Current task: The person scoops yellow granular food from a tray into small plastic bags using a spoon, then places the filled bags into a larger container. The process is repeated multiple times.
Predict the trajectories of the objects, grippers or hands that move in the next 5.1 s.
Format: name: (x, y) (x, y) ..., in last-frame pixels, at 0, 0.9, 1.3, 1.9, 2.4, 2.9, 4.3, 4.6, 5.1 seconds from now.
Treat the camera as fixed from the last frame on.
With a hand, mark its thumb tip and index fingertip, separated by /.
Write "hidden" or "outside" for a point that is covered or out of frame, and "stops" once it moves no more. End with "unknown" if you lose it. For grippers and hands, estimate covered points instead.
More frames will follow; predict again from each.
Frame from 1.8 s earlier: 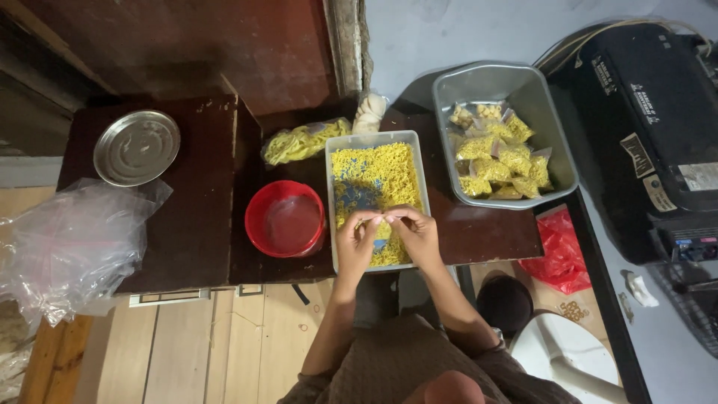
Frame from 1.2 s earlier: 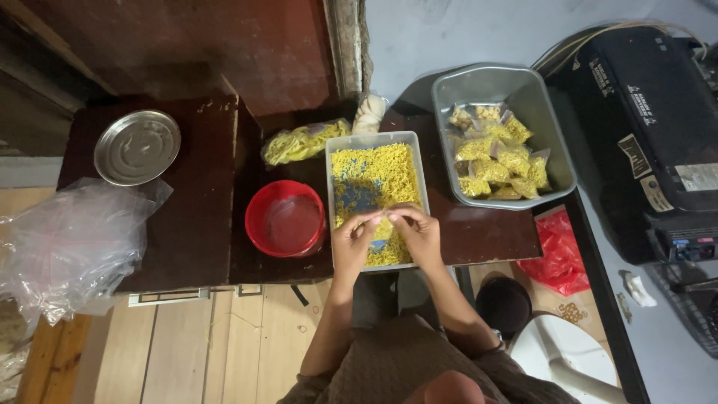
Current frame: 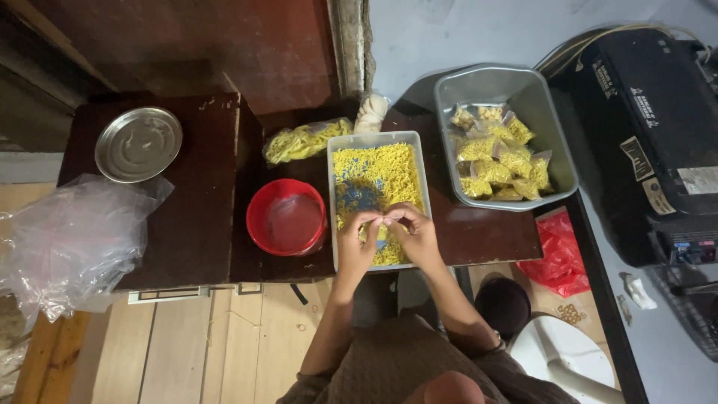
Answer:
small filled bag of yellow granules: (381, 231) (391, 230) (515, 142) (511, 158) stops
small clear zip bag: hidden hidden (300, 214) (296, 203) (385, 216) (375, 218) (381, 235) (371, 227) (350, 228)
left hand: (379, 221)/(377, 215) (370, 224)/(375, 219) (303, 206)/(292, 193) (296, 204)/(291, 193) (374, 218)/(375, 211) (362, 209)/(350, 201) (391, 244)/(394, 210) (382, 237)/(378, 203) (368, 235)/(349, 199)
right hand: (386, 223)/(384, 218) (410, 220)/(405, 214) (514, 177)/(528, 164) (412, 213)/(409, 200) (396, 225)/(393, 209) (400, 223)/(396, 219) (394, 230)/(395, 220) (405, 221)/(402, 210) (393, 234)/(395, 229)

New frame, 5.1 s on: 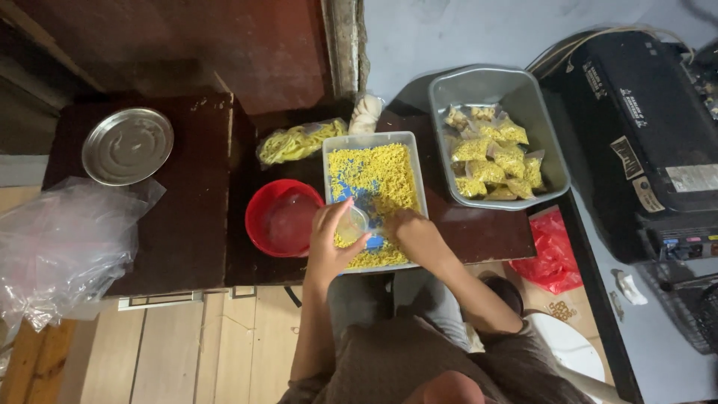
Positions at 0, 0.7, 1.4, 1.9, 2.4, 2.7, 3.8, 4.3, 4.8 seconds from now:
small clear zip bag: (351, 227) (352, 227) (346, 225) (353, 218) (380, 206) (374, 205) (345, 216) (357, 218) (375, 218)
translucent plastic spoon: (379, 227) (394, 153) (374, 221) (391, 204) (400, 195) (396, 189) (381, 234) (398, 221) (391, 210)
left hand: (368, 233)/(349, 198) (369, 233)/(352, 199) (361, 233)/(342, 199) (370, 225)/(355, 192) (393, 214)/(386, 183) (387, 210)/(374, 179) (346, 204)/(347, 193) (377, 219)/(367, 209) (393, 221)/(379, 206)
right hand: (392, 233)/(394, 227) (405, 169)/(403, 166) (386, 219)/(380, 216) (418, 200)/(407, 191) (416, 196)/(411, 186) (419, 194)/(415, 185) (392, 231)/(383, 227) (426, 211)/(414, 200) (416, 212)/(407, 202)

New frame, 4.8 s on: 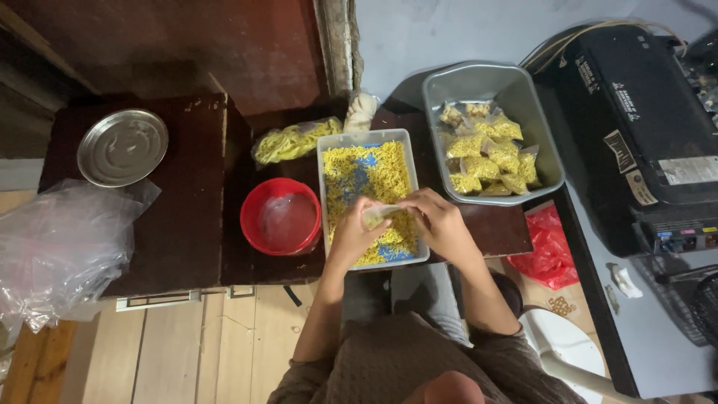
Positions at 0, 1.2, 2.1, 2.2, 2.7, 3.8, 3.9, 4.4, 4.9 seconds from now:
small clear zip bag: (372, 219) (344, 217) (343, 217) (342, 217) (349, 218) (340, 224) (338, 225) (345, 221) (370, 221)
translucent plastic spoon: (387, 210) (371, 227) (366, 237) (367, 237) (388, 226) (372, 242) (372, 242) (383, 225) (385, 210)
left hand: (390, 222)/(376, 207) (360, 215)/(355, 199) (359, 214)/(352, 199) (358, 215)/(351, 199) (364, 217)/(355, 207) (322, 208)/(328, 193) (318, 208)/(327, 195) (365, 220)/(353, 217) (386, 225)/(372, 215)
right hand: (412, 212)/(404, 202) (386, 221)/(379, 211) (380, 236)/(363, 226) (378, 236)/(362, 228) (417, 218)/(402, 204) (380, 240)/(376, 235) (382, 240)/(376, 236) (405, 221)/(398, 211) (415, 210)/(408, 199)

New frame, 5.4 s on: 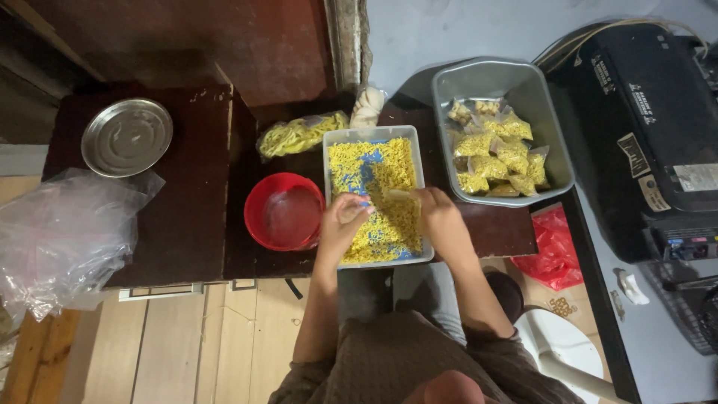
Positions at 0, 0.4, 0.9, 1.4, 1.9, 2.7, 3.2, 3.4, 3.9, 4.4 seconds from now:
small clear zip bag: (356, 213) (349, 213) (351, 214) (377, 218) (360, 216) (345, 213) (344, 214) (346, 215) (367, 217) (346, 212)
translucent plastic spoon: (399, 195) (386, 230) (396, 217) (393, 208) (402, 190) (386, 225) (379, 232) (386, 222) (383, 203) (383, 217)
left hand: (370, 210)/(364, 202) (365, 208)/(359, 199) (371, 213)/(361, 207) (393, 221)/(382, 204) (376, 215)/(369, 209) (363, 213)/(359, 203) (366, 214)/(358, 209) (367, 217)/(356, 212) (384, 223)/(379, 207) (353, 210)/(350, 198)
right hand: (428, 209)/(417, 194) (390, 233)/(386, 230) (423, 214)/(411, 207) (425, 211)/(415, 200) (432, 202)/(424, 190) (397, 224)/(392, 219) (398, 229)/(385, 221) (410, 221)/(401, 217) (416, 206)/(404, 195) (407, 224)/(395, 210)

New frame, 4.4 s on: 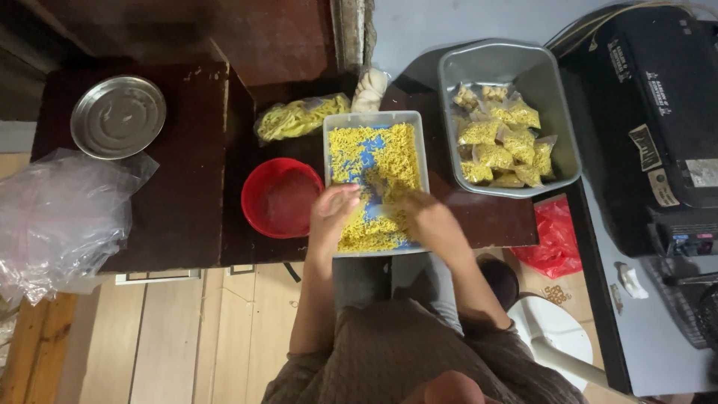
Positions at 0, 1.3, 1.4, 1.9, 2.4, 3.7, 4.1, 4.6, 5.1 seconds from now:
small clear zip bag: (350, 204) (376, 208) (376, 207) (356, 205) (346, 202) (375, 206) (358, 206) (351, 207) (351, 204)
translucent plastic spoon: (387, 210) (394, 193) (391, 195) (398, 195) (385, 217) (392, 195) (389, 195) (373, 225) (391, 220)
left hand: (357, 201)/(354, 189) (393, 216)/(385, 205) (392, 217)/(387, 202) (362, 199)/(359, 188) (352, 188)/(346, 183) (392, 212)/(384, 201) (360, 200)/(357, 192) (342, 189)/(343, 186) (368, 200)/(362, 196)
right hand: (412, 217)/(400, 203) (428, 194)/(416, 186) (423, 201)/(410, 189) (425, 199)/(417, 188) (393, 217)/(388, 212) (421, 200)/(409, 188) (417, 198)/(404, 192) (384, 223)/(372, 221) (409, 216)/(399, 212)

